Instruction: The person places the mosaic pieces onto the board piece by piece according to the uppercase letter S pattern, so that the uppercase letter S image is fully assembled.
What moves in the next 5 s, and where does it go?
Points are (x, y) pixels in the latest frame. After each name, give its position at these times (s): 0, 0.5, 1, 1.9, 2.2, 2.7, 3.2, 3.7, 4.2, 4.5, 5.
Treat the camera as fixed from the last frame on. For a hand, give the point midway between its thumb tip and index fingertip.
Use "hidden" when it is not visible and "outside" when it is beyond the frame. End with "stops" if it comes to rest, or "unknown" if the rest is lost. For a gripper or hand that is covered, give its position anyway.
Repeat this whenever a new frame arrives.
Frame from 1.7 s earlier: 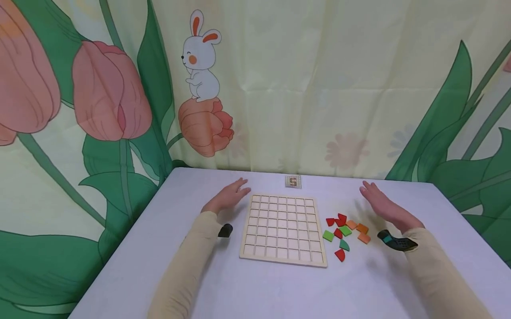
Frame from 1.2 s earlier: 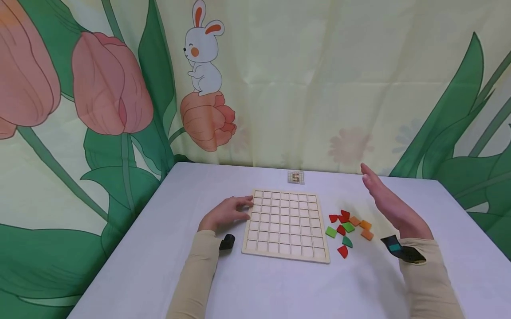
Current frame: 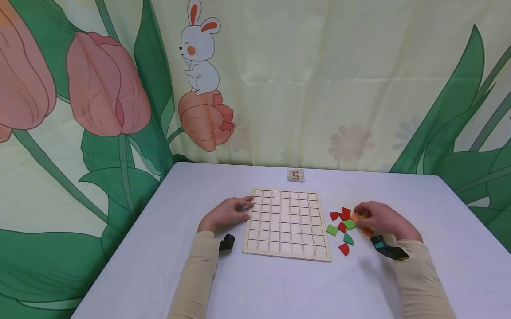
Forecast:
red quarter-circle tile: (346, 211) (345, 209) (345, 209) (344, 206) (344, 206) (328, 199) (302, 199) (296, 199) stops
right hand: (359, 221) (352, 212) (347, 210) (346, 207) (345, 207) (330, 200) (303, 201) (298, 200) stops

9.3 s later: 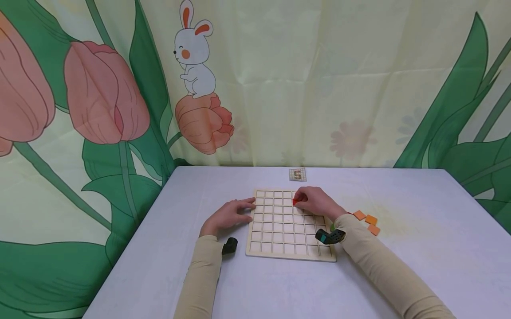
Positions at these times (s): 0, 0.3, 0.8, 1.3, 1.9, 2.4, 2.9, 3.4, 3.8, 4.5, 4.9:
orange square tile: (359, 215) (359, 215) hidden hidden hidden (364, 211) (357, 207) (354, 205) (329, 195) (290, 200) (289, 202)
right hand: (299, 204) (299, 203) (336, 203) (350, 216) (349, 215) (365, 215) (358, 209) (354, 206) (328, 197) (291, 201) (289, 203)

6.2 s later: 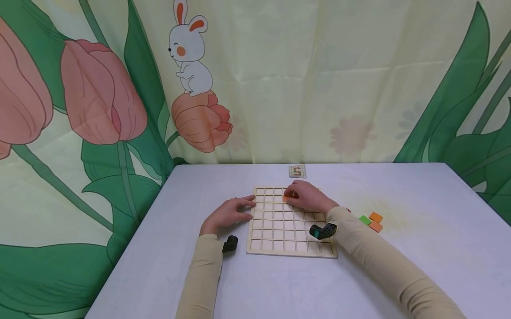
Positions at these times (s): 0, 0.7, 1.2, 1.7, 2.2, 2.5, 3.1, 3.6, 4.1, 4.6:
red quarter-circle tile: (344, 210) (344, 210) (344, 210) (344, 210) (344, 210) (343, 208) (336, 206) stops
right hand: (289, 200) (340, 204) (365, 218) (360, 217) (350, 213) (343, 212) (338, 208) stops

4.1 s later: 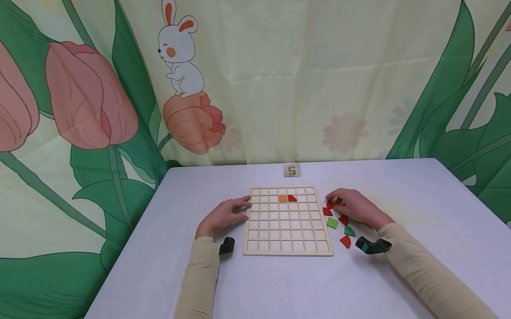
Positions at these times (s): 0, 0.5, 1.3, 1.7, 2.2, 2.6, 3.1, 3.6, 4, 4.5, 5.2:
red quarter-circle tile: (330, 205) (328, 203) (327, 203) (326, 203) (324, 199) (305, 193) (275, 198) stops
right hand: (332, 205) (332, 204) (330, 204) (328, 204) (326, 200) (307, 195) (277, 199) (275, 200) (275, 200) (283, 195) (347, 207)

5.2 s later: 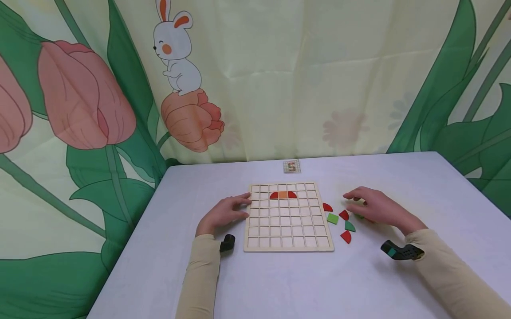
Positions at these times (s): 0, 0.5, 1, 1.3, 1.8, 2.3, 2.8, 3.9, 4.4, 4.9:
light green square tile: (360, 213) (360, 213) (348, 204) (345, 200) (346, 201) (345, 199) (343, 194) (282, 203) (276, 203) (273, 202)
right hand: (348, 204) (361, 216) (351, 208) (346, 203) (347, 203) (347, 202) (344, 196) (285, 205) (278, 202) (278, 203)

